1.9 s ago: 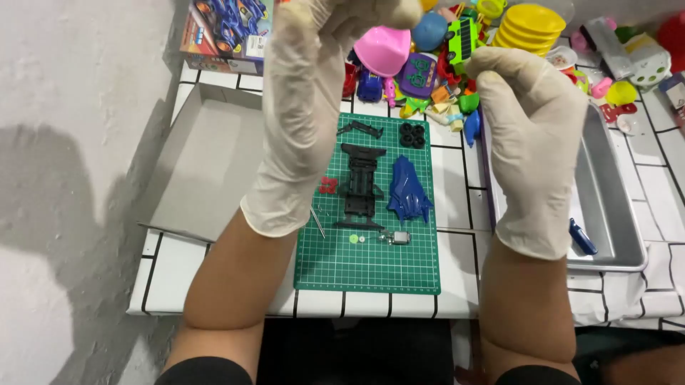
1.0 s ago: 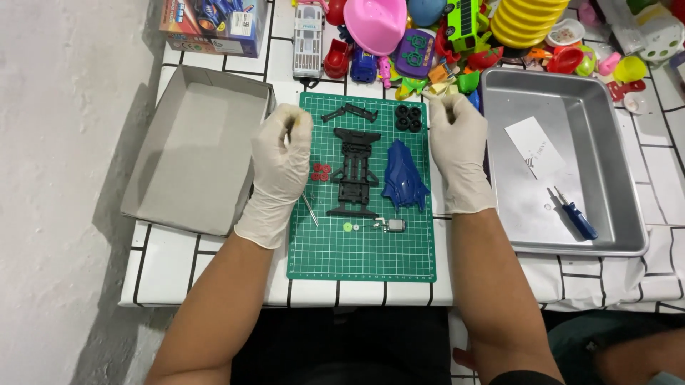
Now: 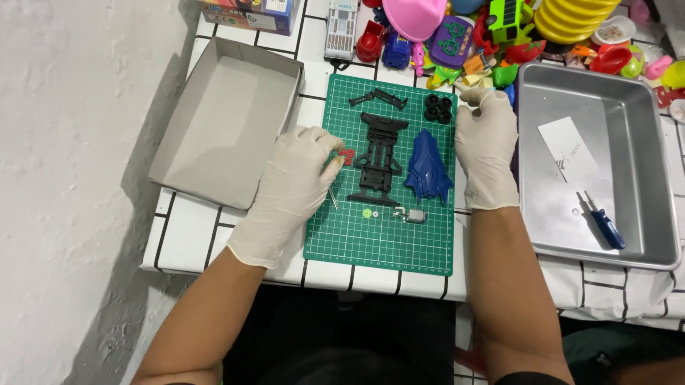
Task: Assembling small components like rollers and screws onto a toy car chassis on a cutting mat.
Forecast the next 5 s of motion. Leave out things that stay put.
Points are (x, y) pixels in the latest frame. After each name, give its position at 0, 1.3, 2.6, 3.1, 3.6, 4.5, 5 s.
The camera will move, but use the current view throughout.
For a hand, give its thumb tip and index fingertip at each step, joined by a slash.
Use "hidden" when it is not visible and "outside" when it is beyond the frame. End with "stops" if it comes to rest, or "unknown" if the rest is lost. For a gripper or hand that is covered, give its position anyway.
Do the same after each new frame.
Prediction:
small red roller: (341, 153) (412, 100) (417, 118) (414, 116) stops
left hand: (340, 158)/(343, 153) (410, 99)/(410, 92) (389, 141)/(396, 110) (386, 134)/(403, 97) (384, 133)/(407, 89) stops
right hand: (463, 110)/(463, 100) (404, 115)/(414, 91) (417, 123)/(415, 108) (411, 122)/(409, 105) (414, 118)/(410, 102) (417, 125)/(425, 117) (417, 122)/(421, 97)

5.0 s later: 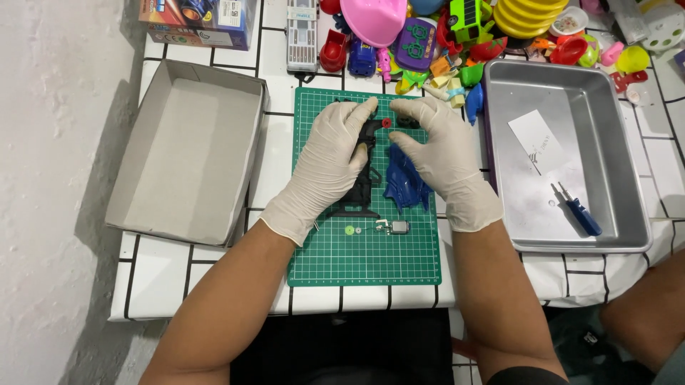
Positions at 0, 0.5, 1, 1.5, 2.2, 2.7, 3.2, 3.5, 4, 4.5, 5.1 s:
black toy car chassis: (364, 172) (364, 173) (364, 174) (365, 175) (362, 179) (359, 192) stops
small red roller: (386, 123) (386, 123) (386, 124) (386, 125) (381, 135) stops
left hand: (359, 143)/(374, 98) (360, 143)/(374, 98) (361, 144)/(375, 98) (361, 145)/(375, 99) (365, 147)/(371, 106) (322, 100)/(323, 92) (315, 97)/(314, 88) (304, 92)/(300, 82) (307, 94)/(305, 85) (381, 132)/(376, 124) (375, 130)/(372, 131)
right hand: (390, 133)/(391, 107) (390, 133)/(388, 109) (386, 129)/(381, 112) (388, 133)/(386, 107) (416, 110)/(416, 91) (436, 96)/(433, 88) (335, 186)/(334, 183) (319, 205)/(318, 203) (315, 205)/(322, 199) (387, 122)/(386, 118) (380, 135)/(383, 123)

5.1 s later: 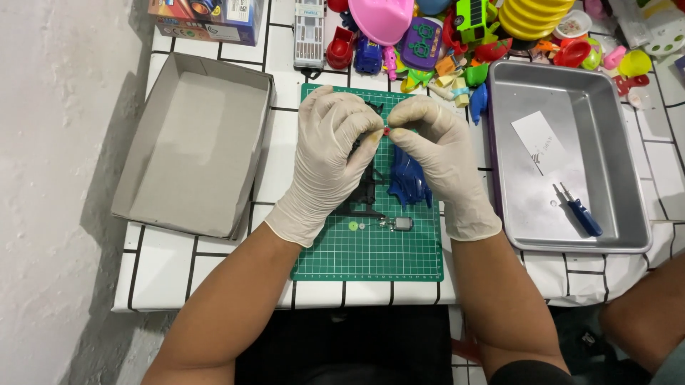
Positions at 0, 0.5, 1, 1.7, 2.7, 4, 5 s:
tiny metal screw: (386, 127) (388, 132) (394, 125) (407, 115) (391, 122) hidden hidden
left hand: (383, 125)/(380, 125) (387, 130)/(384, 129) (388, 129)/(384, 117) (366, 142)/(375, 114) (371, 146)/(382, 114) (371, 137)/(386, 107) (370, 134)/(389, 105)
right hand: (386, 130)/(390, 119) (386, 134)/(389, 127) (390, 127)/(397, 122) (403, 118)/(409, 110) (393, 119)/(394, 120) (395, 118)/(395, 123) (402, 121)/(402, 125)

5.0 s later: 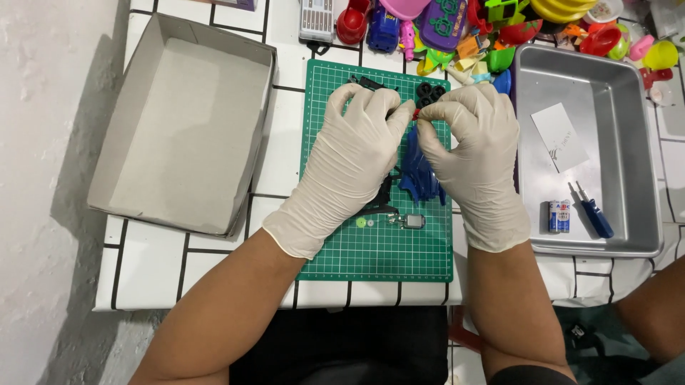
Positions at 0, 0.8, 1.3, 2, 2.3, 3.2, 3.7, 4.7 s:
left hand: (388, 125)/(413, 93) (389, 118)/(417, 88) (389, 115)/(419, 86) (387, 110)/(420, 84) (387, 109)/(421, 82) (403, 104)/(417, 87) (389, 114)/(415, 88) (384, 117)/(415, 88)

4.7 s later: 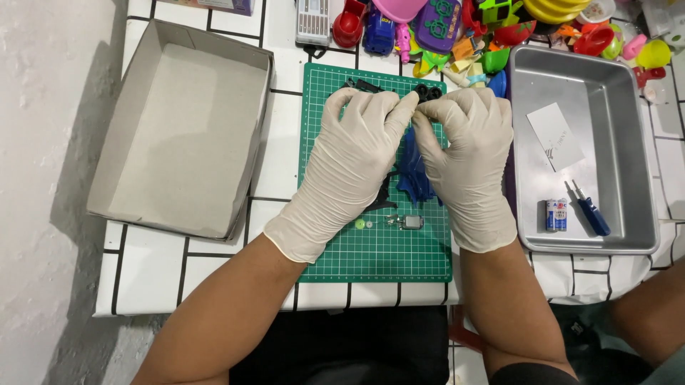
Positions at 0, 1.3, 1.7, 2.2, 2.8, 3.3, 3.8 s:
black toy car chassis: (385, 189) (385, 182) (386, 183) (385, 182) (386, 183) (386, 183) (383, 173)
left hand: (382, 119)/(411, 90) (380, 126)/(409, 89) (383, 129)/(409, 88) (381, 135)/(410, 88) (382, 133)/(410, 89) stops
right hand: (420, 106)/(427, 112) (427, 116)/(433, 117) (417, 113)/(422, 111) (419, 111)/(423, 112) (422, 114)/(427, 110) (418, 111)/(415, 114) (476, 96)/(473, 77)

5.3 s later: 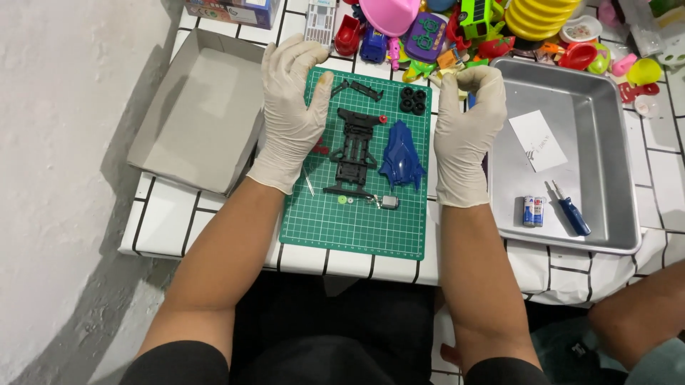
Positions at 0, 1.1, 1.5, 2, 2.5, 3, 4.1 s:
small red roller: (324, 150) (324, 150) (342, 125) (369, 88) (348, 96) (335, 104) (332, 103)
left hand: (327, 71)/(327, 54) (313, 63)/(316, 68) (312, 60)/(313, 64) (326, 79)/(322, 76) (327, 101)/(327, 96) (344, 136)/(327, 81) (344, 145)/(325, 82)
right hand: (452, 74)/(457, 81) (323, 150)/(328, 139) (325, 152)/(334, 148) (366, 91)/(372, 80) (347, 105)/(342, 88) (339, 112)/(333, 96) (342, 114)/(337, 102)

